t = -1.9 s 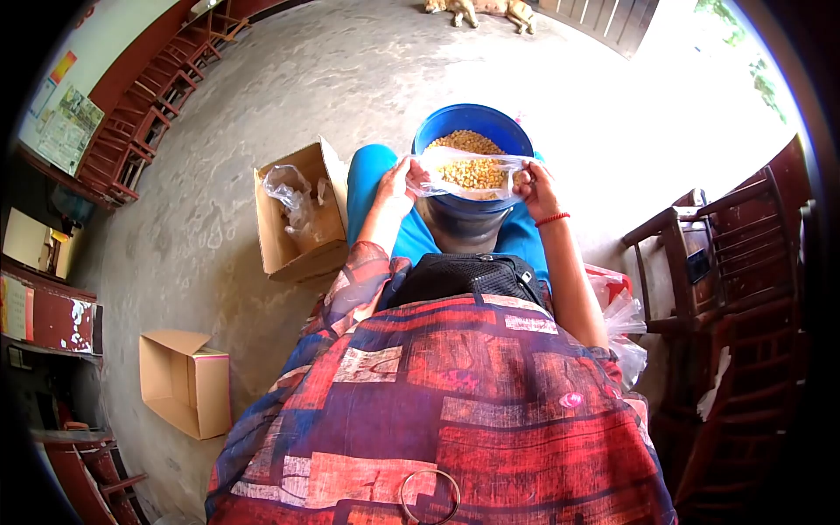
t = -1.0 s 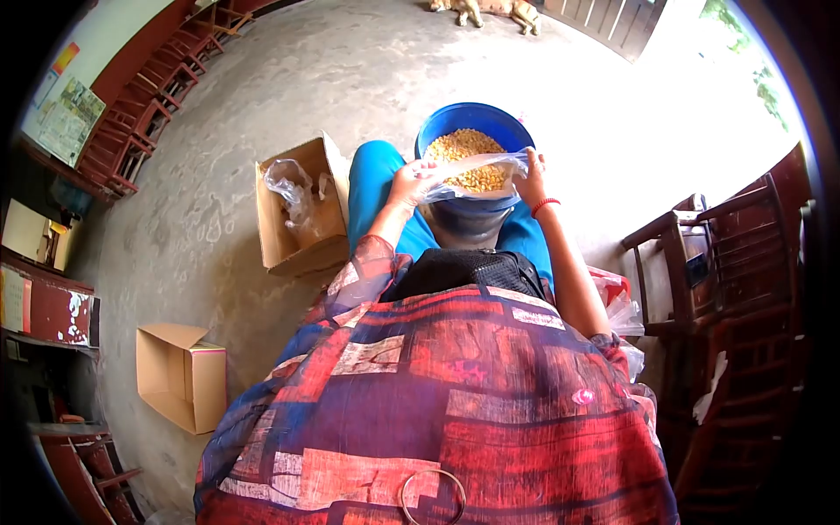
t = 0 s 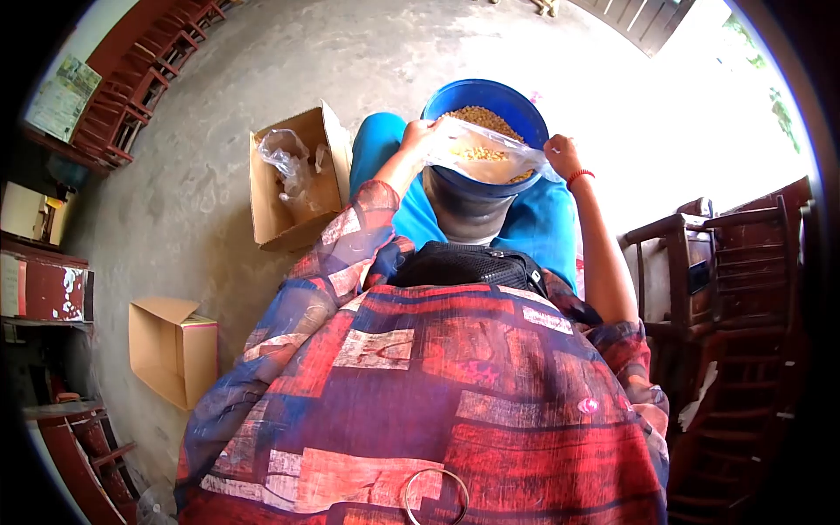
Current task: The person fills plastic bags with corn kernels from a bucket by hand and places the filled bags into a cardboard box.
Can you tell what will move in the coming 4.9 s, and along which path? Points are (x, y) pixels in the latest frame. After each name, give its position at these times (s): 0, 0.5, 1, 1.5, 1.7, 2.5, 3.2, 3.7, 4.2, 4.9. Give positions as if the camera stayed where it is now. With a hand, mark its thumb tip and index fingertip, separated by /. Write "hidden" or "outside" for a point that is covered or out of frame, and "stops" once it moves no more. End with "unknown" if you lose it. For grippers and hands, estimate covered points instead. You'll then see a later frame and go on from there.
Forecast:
left hand: (447, 119)/(452, 129) (446, 122)/(449, 130) (455, 129)/(460, 121) (449, 149)/(463, 125) (456, 151)/(470, 123) (476, 152)/(481, 147) (464, 147)/(469, 123) (458, 144)/(462, 114) (461, 148)/(467, 119) (464, 153)/(478, 149)
right hand: (541, 147)/(542, 145) (496, 152)/(489, 127) (526, 162)/(523, 120) (540, 138)/(534, 139) (551, 137)/(542, 137) (460, 118)/(462, 112) (487, 88)/(481, 92) (491, 115)/(481, 114) (488, 122)/(483, 126) (440, 130)/(450, 124)

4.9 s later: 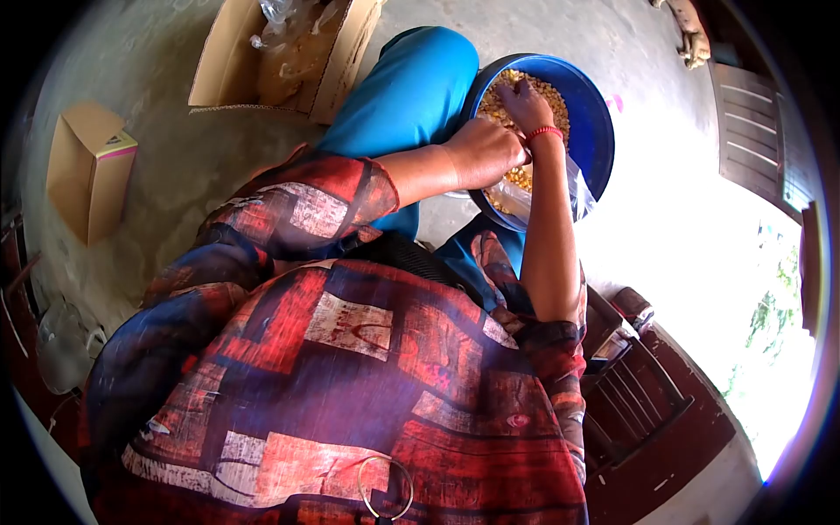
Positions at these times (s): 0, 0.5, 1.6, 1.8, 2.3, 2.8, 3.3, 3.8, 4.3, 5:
clear plastic bag of corn kernels: (521, 188) (523, 186) (529, 184) (529, 184) (521, 191) (520, 188) (526, 180) (528, 180) (537, 177) (535, 181)
left hand: (507, 156)/(525, 162) (506, 155)/(525, 161) (506, 151)/(531, 145) (505, 154)/(523, 155) (503, 156)/(514, 162) (503, 156)/(518, 159) (508, 146)/(540, 129) (509, 146)/(543, 126) (508, 151)/(540, 133) (509, 158)/(522, 155)
right hand: (501, 88)/(516, 85) (555, 82)/(543, 83) (577, 149)/(566, 153) (559, 107)/(549, 104) (489, 94)/(505, 87) (544, 92)/(535, 95) (592, 154)/(581, 147) (563, 156)/(558, 142) (570, 170)/(593, 159) (578, 141)/(575, 130)

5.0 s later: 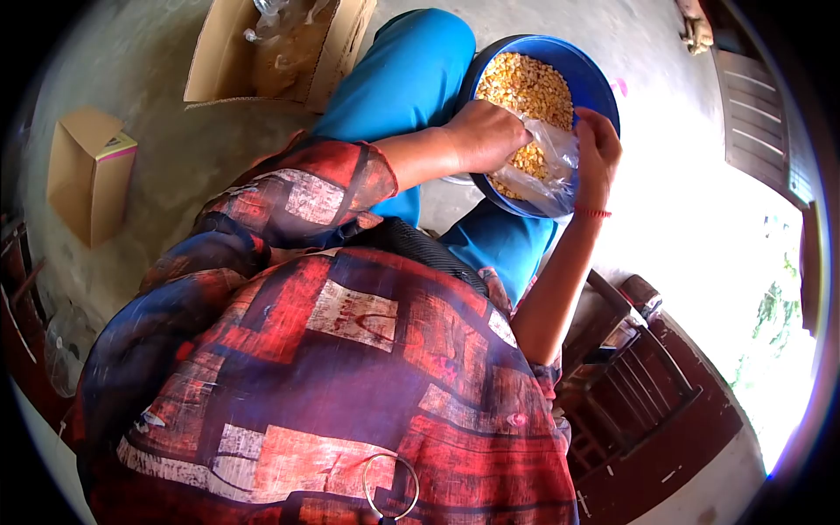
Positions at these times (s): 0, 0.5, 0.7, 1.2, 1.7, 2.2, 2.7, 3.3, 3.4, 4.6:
clear plastic bag of corn kernels: (539, 165) (530, 171) (531, 171) (536, 165) (549, 160) (569, 180) (567, 177) (569, 169) (565, 165) (552, 154)
left hand: (512, 142)/(525, 139) (508, 143)/(509, 146) (509, 144)/(510, 147) (510, 142)/(527, 134) (505, 134)/(542, 112) (505, 145)/(522, 135) (524, 121)/(531, 127) (557, 118)/(587, 115) (557, 115)/(576, 116) (569, 113)/(560, 108)
right hand: (581, 123)/(578, 112) (504, 86)/(510, 76) (505, 87)/(505, 81) (595, 122)/(587, 112) (542, 154)/(549, 136) (535, 157)/(544, 146) (539, 161)/(553, 138) (534, 158)/(545, 139) (532, 157)/(539, 139) (528, 152)/(525, 147)

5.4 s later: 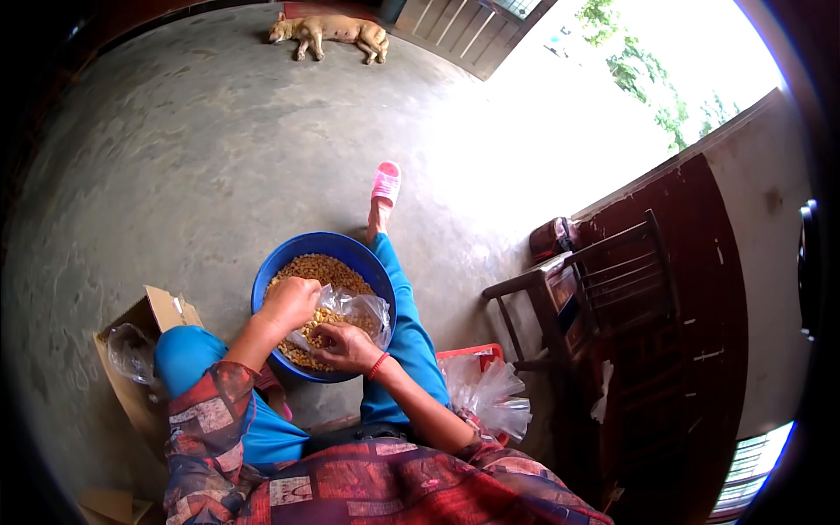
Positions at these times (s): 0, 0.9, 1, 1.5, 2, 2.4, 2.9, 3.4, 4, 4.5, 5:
clear plastic bag of corn kernels: (337, 322) (341, 311) (342, 312) (340, 318) (341, 319) (339, 321) (333, 325) (331, 329) stops
left hand: (317, 293)/(317, 291) (327, 281)/(319, 285) (328, 281)/(319, 285) (330, 286)/(318, 289) (333, 286)/(318, 293) (326, 297)/(320, 295) (326, 303)/(318, 304) (314, 319)/(316, 317) (310, 322)/(314, 316) (306, 308)/(306, 297) (307, 306)/(306, 295)
right hand: (320, 347)/(319, 339) (326, 332)/(340, 342) (329, 331)/(341, 342) (335, 320)/(338, 336) (334, 321)/(337, 333) (330, 326)/(335, 333) (329, 324)/(333, 332) (314, 271)/(317, 262) (305, 280)/(299, 269) (331, 270)/(325, 275) (338, 305)/(326, 292)

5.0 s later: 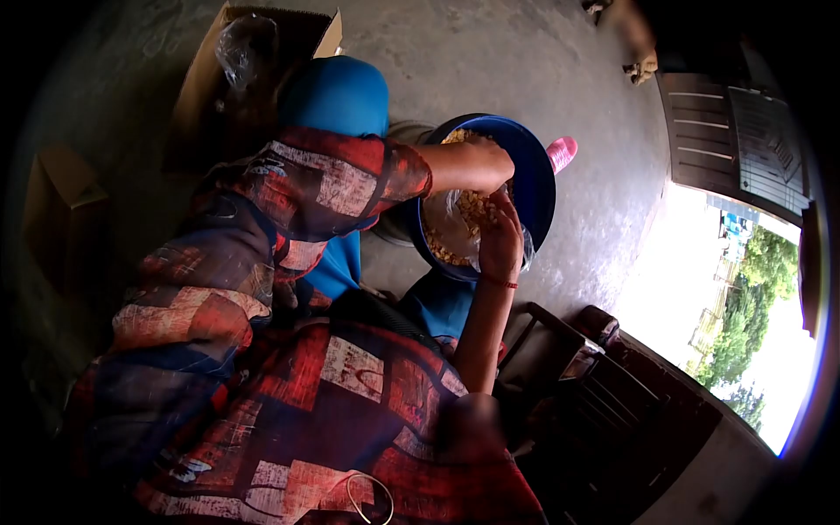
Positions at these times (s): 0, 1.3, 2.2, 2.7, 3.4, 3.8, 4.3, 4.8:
left hand: (482, 186)/(487, 177) (459, 212)/(463, 209) (486, 180)/(488, 172) (478, 189)/(485, 183) (468, 204)/(474, 196) (465, 206)/(471, 201) (473, 197)/(482, 189) (476, 193)/(484, 184)
right hand: (501, 213)/(499, 193) (472, 155)/(472, 151) (505, 203)/(495, 181) (520, 211)/(516, 193) (480, 156)/(486, 145) (474, 158)/(479, 144) (536, 183)/(528, 176) (486, 213)/(477, 198)

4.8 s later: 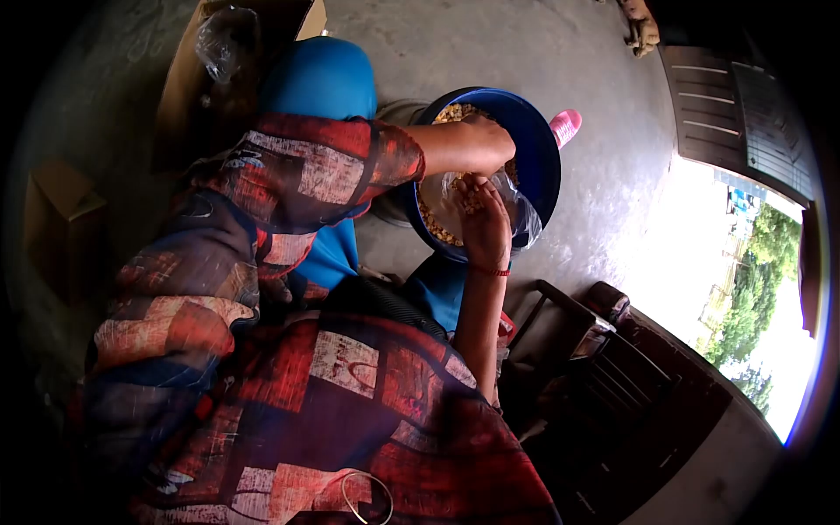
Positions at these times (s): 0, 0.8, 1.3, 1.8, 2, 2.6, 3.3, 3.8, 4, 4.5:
left hand: (476, 170)/(485, 161) (466, 186)/(472, 177) (461, 187)/(464, 183) (460, 188)/(464, 183) (468, 179)/(472, 174) (488, 156)/(490, 149) (485, 158)/(488, 150) (459, 193)/(462, 188) (458, 195)/(460, 190) (466, 182)/(470, 175)
right hand: (487, 191)/(478, 175) (536, 181)/(528, 168) (494, 135)/(493, 125) (482, 126)/(475, 119) (506, 135)/(500, 128) (519, 189)/(510, 170) (526, 192)/(524, 176) (501, 144)/(499, 133) (475, 136)/(484, 122) (514, 142)/(508, 134)

